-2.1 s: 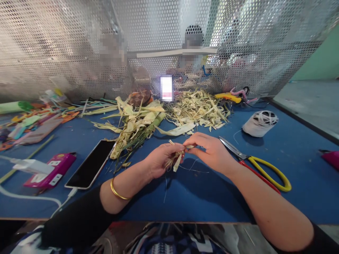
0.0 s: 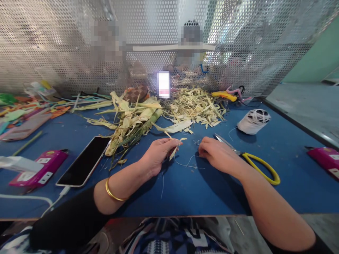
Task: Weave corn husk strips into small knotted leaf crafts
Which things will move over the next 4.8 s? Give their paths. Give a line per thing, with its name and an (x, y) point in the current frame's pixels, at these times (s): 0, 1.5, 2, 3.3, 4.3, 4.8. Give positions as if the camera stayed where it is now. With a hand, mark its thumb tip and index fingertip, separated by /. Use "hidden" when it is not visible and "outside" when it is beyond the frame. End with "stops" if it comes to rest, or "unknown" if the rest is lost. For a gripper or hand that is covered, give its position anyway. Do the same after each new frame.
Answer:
small knotted corn husk craft: (175, 146) (175, 144) (181, 152) (186, 152) (169, 132) (184, 152)
thin white thread: (189, 162) (184, 141) (186, 148) hidden (177, 150) (186, 148)
left hand: (182, 142)/(181, 147) (183, 141)/(181, 146) (192, 151)/(189, 157) (193, 155)/(185, 154) (175, 136)/(174, 139) (189, 161)/(184, 157)
right hand: (202, 153)/(201, 155) (189, 136)/(190, 142) (184, 143)/(185, 147) (181, 139)/(184, 142) (184, 142)/(180, 147) (185, 139)/(185, 145)

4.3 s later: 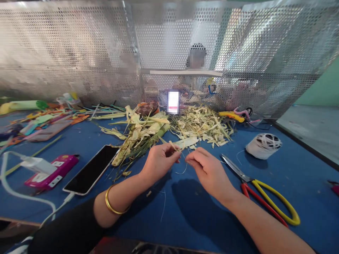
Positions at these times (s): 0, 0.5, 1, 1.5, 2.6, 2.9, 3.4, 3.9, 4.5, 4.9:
small knotted corn husk craft: (176, 148) (189, 172) (178, 150) (188, 170) (189, 167) (177, 149) (190, 170) (183, 168) (179, 159) (181, 159)
thin white thread: (183, 168) (192, 167) (183, 170) hidden (177, 184) (184, 171) hidden hidden (183, 171) hidden
left hand: (181, 153)/(180, 155) (194, 181)/(189, 177) (185, 158)/(182, 158) (192, 179)/(188, 176) (196, 177)/(188, 172) (184, 155)/(179, 154) (193, 178)/(189, 174) (185, 174)/(182, 173) (182, 162)/(179, 163) (188, 161)/(181, 159)
right hand: (190, 160)/(186, 165) (191, 158)/(190, 163) (185, 163)/(186, 167) (190, 159)/(189, 163) (190, 159)/(192, 154) (186, 160)/(186, 162) (190, 160)/(190, 165) (190, 162)/(189, 169) stops

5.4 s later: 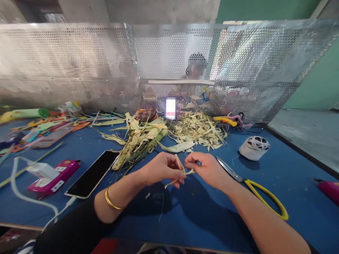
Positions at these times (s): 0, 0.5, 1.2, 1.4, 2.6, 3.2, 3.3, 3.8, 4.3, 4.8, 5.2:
small knotted corn husk craft: (181, 171) (178, 167) (177, 166) (180, 170) (178, 166) (180, 165) (180, 168) (178, 165) (179, 165) (174, 160) (178, 146)
thin white thread: hidden hidden hidden hidden hidden hidden hidden (191, 173) (180, 176) (177, 174) (176, 170)
left hand: (188, 179)/(182, 175) (185, 173)/(180, 173) (182, 171)/(179, 171) (188, 176)/(184, 174) (183, 161)/(183, 161) (184, 161)/(182, 161) (184, 163)/(182, 163) (185, 161)/(180, 163) (184, 165)/(180, 168) (180, 160)/(176, 162) (185, 145)/(182, 146)
right hand: (184, 165)/(185, 170) (186, 163)/(185, 170) (187, 164)/(184, 172) (186, 165)/(187, 170) (185, 160)/(186, 164) (182, 167)/(180, 165) (181, 169)/(181, 169) (186, 163)/(190, 170) (188, 162)/(191, 169) (253, 196)/(248, 186) (250, 191)/(239, 171)

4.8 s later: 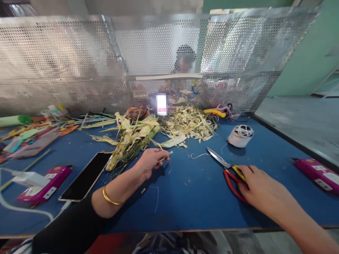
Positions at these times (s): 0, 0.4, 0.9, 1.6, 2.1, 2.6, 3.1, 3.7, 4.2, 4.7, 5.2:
small knotted corn husk craft: (166, 155) (168, 142) (171, 130) (170, 129) (174, 132) (175, 133) (176, 134) (176, 134) (171, 127) (171, 128) (173, 130)
scissors with red and yellow handles: (230, 171) (230, 166) (197, 135) (195, 144) (197, 143) (197, 144) (196, 144) (197, 142) (201, 139) stops
left hand: (171, 154)/(168, 157) (175, 139)/(172, 141) (173, 128)/(171, 129) (173, 127)/(171, 129) (177, 131)/(176, 133) (180, 133)/(179, 134) (180, 134)/(179, 135) (180, 133)/(179, 134) (174, 125)/(174, 127) (174, 125)/(176, 126) (173, 126)/(177, 126)
right hand: (239, 179)/(235, 172) (236, 175)/(227, 159) (196, 134)/(190, 135) (197, 138)/(189, 149) (196, 138)/(189, 148) (188, 146)/(190, 150) (184, 146)/(194, 152) (189, 142)/(193, 148) (203, 134)/(192, 144) stops

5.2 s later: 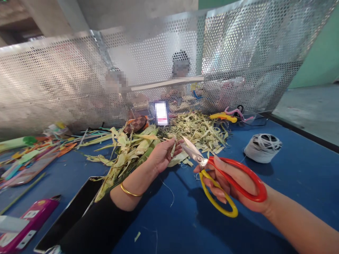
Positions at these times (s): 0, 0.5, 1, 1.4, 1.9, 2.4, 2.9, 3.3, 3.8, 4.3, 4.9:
small knotted corn husk craft: (174, 145) (178, 150) (180, 151) (179, 151) (180, 148) (184, 150) (185, 153) (189, 155) (198, 163) (198, 166) (182, 148)
scissors with red and yellow handles: (212, 169) (210, 171) (209, 172) (208, 172) (220, 161) (217, 169) (218, 170) (222, 159) (212, 167) (219, 163) (225, 161)
thin white thread: (171, 191) (171, 191) (171, 191) (171, 191) (171, 191) (170, 192) (171, 192) (170, 193) (173, 199) (173, 198) (170, 193)
left hand: (175, 140)/(180, 141) (179, 144)/(184, 145) (181, 146)/(186, 147) (181, 145)/(184, 147) (184, 145)/(184, 147) (188, 151)/(190, 152) (189, 152)/(191, 154) (194, 151)/(193, 149) (203, 163)/(199, 156) (203, 166)/(202, 164) (186, 146)/(182, 147)
right hand: (210, 157)/(197, 170) (205, 161)/(195, 170) (203, 162)/(196, 172) (202, 162)/(196, 172) (209, 167)/(207, 161) (210, 174)/(204, 169) (206, 173)/(203, 170) (208, 167)/(209, 152) (201, 174)/(203, 161) (207, 169)/(210, 157) (213, 170)/(210, 155)

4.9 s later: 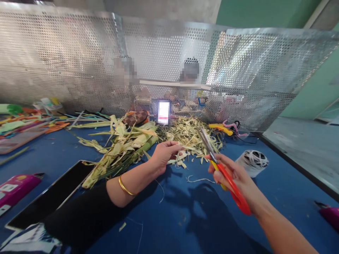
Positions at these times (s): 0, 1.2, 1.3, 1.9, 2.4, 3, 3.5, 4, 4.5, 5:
small knotted corn husk craft: (181, 149) (180, 146) (180, 146) (181, 146) (182, 148) (182, 148) (183, 154) (186, 156) stops
scissors with red and yellow handles: (220, 168) (212, 175) (213, 175) (213, 171) (211, 165) (210, 165) (214, 167) (214, 171) (228, 180) (228, 180)
left hand: (185, 148)/(180, 147) (186, 147)/(182, 147) (186, 146)/(181, 147) (187, 147)/(183, 146) (185, 149)/(186, 147) (186, 150)/(186, 149) (184, 146)/(184, 148) (190, 149)/(186, 147) (188, 145)/(185, 150) (190, 150)/(184, 155)
right hand: (208, 174)/(206, 160) (201, 179)/(199, 173) (202, 180)/(199, 174) (204, 175)/(204, 160) (206, 170)/(207, 154) (209, 168)/(207, 156) (213, 169)/(214, 160) (215, 167)/(212, 165) (183, 154)/(187, 163) (189, 160)/(188, 166)

